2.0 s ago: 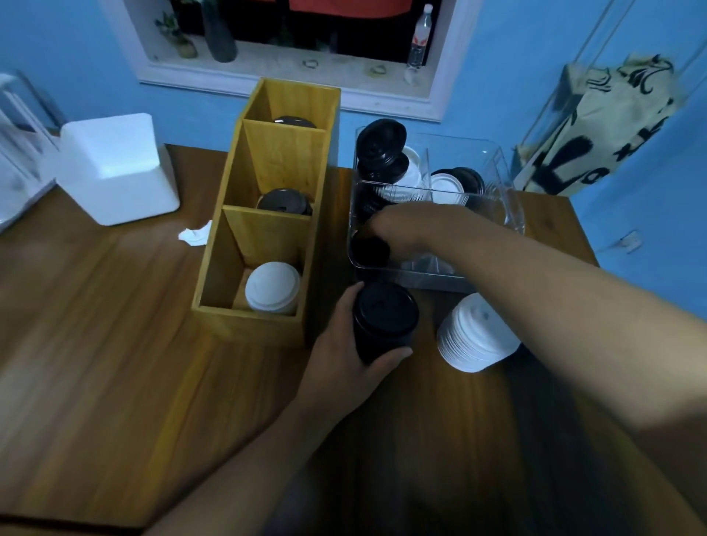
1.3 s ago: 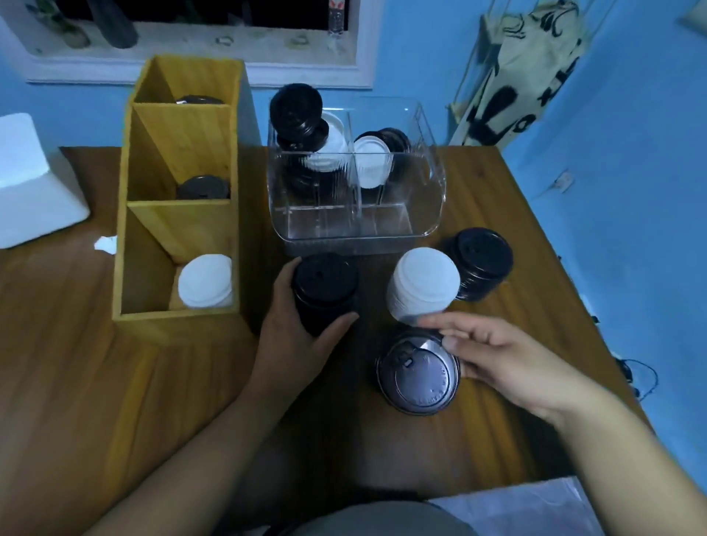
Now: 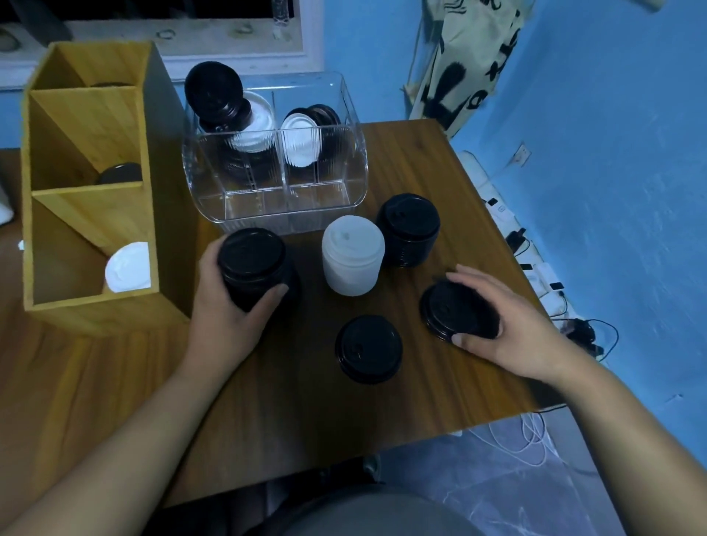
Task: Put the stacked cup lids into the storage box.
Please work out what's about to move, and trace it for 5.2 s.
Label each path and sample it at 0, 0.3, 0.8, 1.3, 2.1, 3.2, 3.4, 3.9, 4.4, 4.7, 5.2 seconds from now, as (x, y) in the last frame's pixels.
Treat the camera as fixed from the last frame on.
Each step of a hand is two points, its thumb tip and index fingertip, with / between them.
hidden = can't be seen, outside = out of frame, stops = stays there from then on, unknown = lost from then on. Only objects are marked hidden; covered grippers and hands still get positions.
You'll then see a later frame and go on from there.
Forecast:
black cup lid: (458, 311) (459, 309) (436, 206) (412, 219) (412, 215) hidden hidden hidden hidden hidden hidden
black cup lid: (369, 348) (369, 348) (369, 348) (369, 348) (408, 324) (410, 216) stops
white cup lid: (300, 140) (300, 140) (300, 140) (300, 140) (300, 140) (300, 140) (300, 140) (300, 139) (298, 133) (299, 123) (301, 94)
right hand: (453, 341)/(446, 279) (446, 336)/(450, 278) (428, 219)/(430, 182) (399, 234)/(396, 200) (400, 357)/(395, 304) (403, 226)/(400, 198) (387, 149)/(379, 143) (292, 124)/(302, 112) (306, 129)/(300, 117) (311, 127)/(306, 112) (314, 86)/(309, 74)

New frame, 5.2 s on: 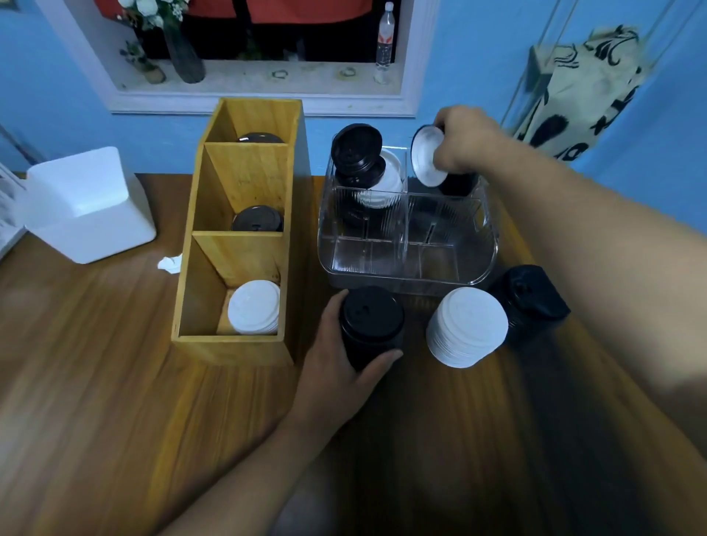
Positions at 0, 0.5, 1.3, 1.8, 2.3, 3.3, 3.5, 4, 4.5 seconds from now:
white cup lid: (430, 156) (508, 372) (531, 444) (466, 468) (403, 491) (411, 475) (409, 467) (481, 316) (471, 318)
black cup lid: hidden hidden hidden (410, 482) (482, 455) (604, 435) stops
small stack of black cup lids: (458, 180) (479, 416) (521, 525) (543, 519) stops
left hand: (399, 355)/(350, 290) (396, 358)/(353, 295) (397, 362)/(354, 295) (395, 360)/(353, 298) (397, 362)/(356, 298) stops
right hand: (444, 150)/(438, 137) (492, 392)/(484, 334) (579, 428)/(553, 388) (399, 517)/(406, 453) (457, 471)/(476, 391) (419, 512)/(404, 428) (391, 494)/(399, 426) (464, 337)/(468, 295) (459, 342)/(461, 307)

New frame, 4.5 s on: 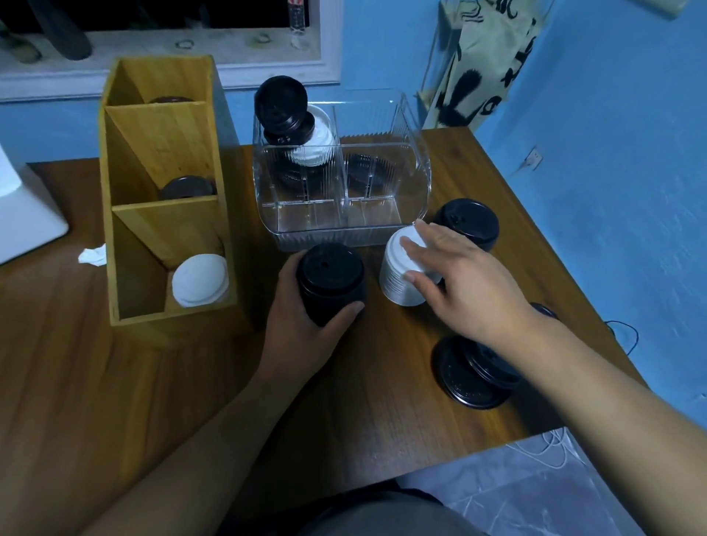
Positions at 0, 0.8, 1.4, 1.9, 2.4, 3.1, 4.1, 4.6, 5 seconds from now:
black cup lid: (542, 313) (531, 320) (392, 387) (426, 353) (468, 221) (470, 220) hidden hidden hidden
small stack of black cup lids: (493, 365) (493, 365) (493, 365) (493, 365) (493, 365) (492, 331) (463, 219) (470, 219) (470, 219)
black cup lid: (464, 378) (464, 378) (464, 378) (464, 378) (464, 378) (464, 378) (464, 378) (480, 365) (498, 336)
right hand: (408, 275)/(406, 244) (520, 343)/(522, 304) (373, 422)/(383, 352) (400, 382)/(414, 319) (451, 226)/(460, 198) (486, 338)/(492, 287) (448, 237)/(460, 207) (467, 386)/(469, 322) (483, 321)/(491, 323)

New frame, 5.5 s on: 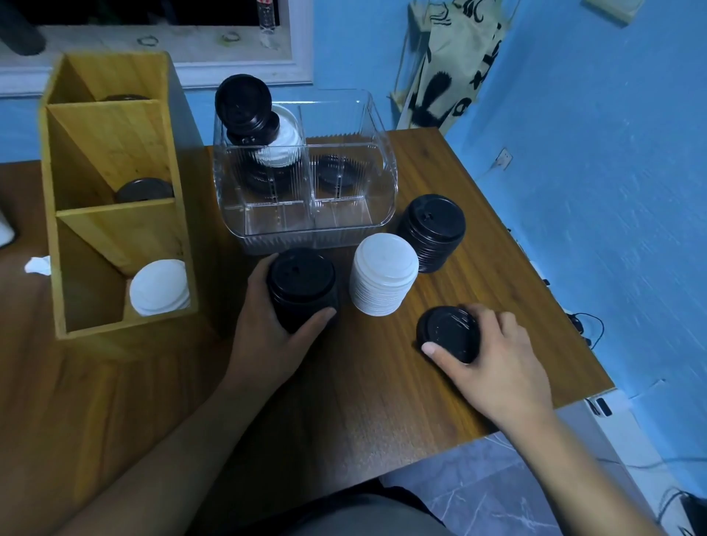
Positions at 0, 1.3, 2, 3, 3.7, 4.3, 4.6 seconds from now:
black cup lid: (450, 336) (444, 213) (436, 209) stops
black cup lid: (339, 174) (339, 174) (339, 174) hidden (365, 219) (393, 346) (390, 348)
right hand: (427, 345)/(466, 309) (425, 226)/(438, 191) (427, 191)/(425, 175) (310, 187)/(323, 170) (364, 193)/(333, 205) (432, 331)/(427, 329) (365, 359)/(405, 308)

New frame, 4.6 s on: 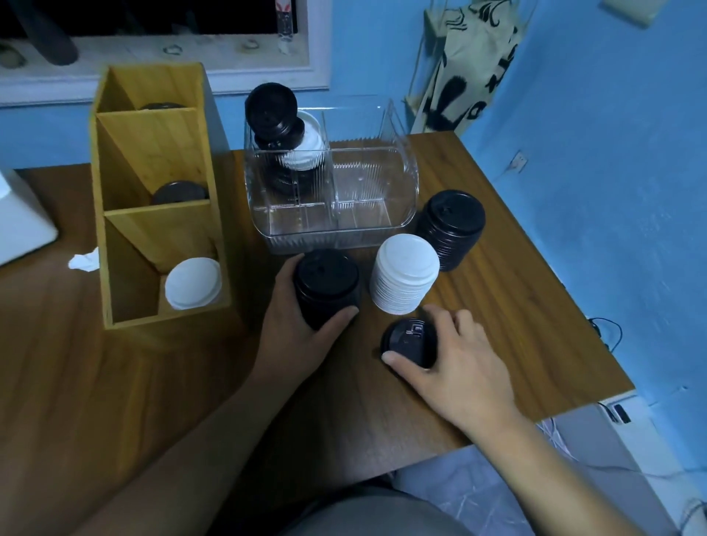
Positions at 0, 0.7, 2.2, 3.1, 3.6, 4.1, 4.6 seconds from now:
black cup lid: (411, 345) (393, 322) (448, 213) (469, 212) stops
small stack of black cup lids: (272, 112) (272, 112) (272, 112) (272, 112) (274, 116) (271, 116) (335, 188)
left hand: (353, 311)/(306, 254) (356, 315)/(312, 258) (365, 318)/(316, 259) (360, 322)/(318, 246) (350, 317)/(292, 250) stops
right hand: (388, 355)/(425, 307) (365, 345)/(384, 287) (421, 241)/(432, 186) (440, 231)/(446, 166) (308, 137)/(258, 72) (285, 123)/(255, 99) (358, 182)/(342, 148)

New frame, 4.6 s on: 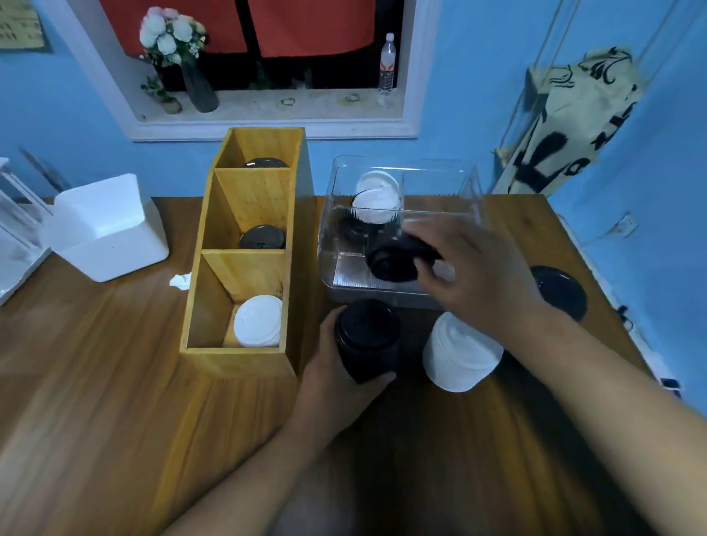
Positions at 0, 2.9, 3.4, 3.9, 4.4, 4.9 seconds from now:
small stack of black cup lids: (400, 255) (360, 346) (357, 352) stops
black cup lid: hidden hidden (414, 436) (446, 446) (446, 471) (396, 369)
right hand: (424, 254)/(412, 221) (345, 368)/(358, 322) (429, 431)/(434, 400) (432, 453)/(448, 433) (438, 477)/(449, 417) (380, 387)/(400, 335)

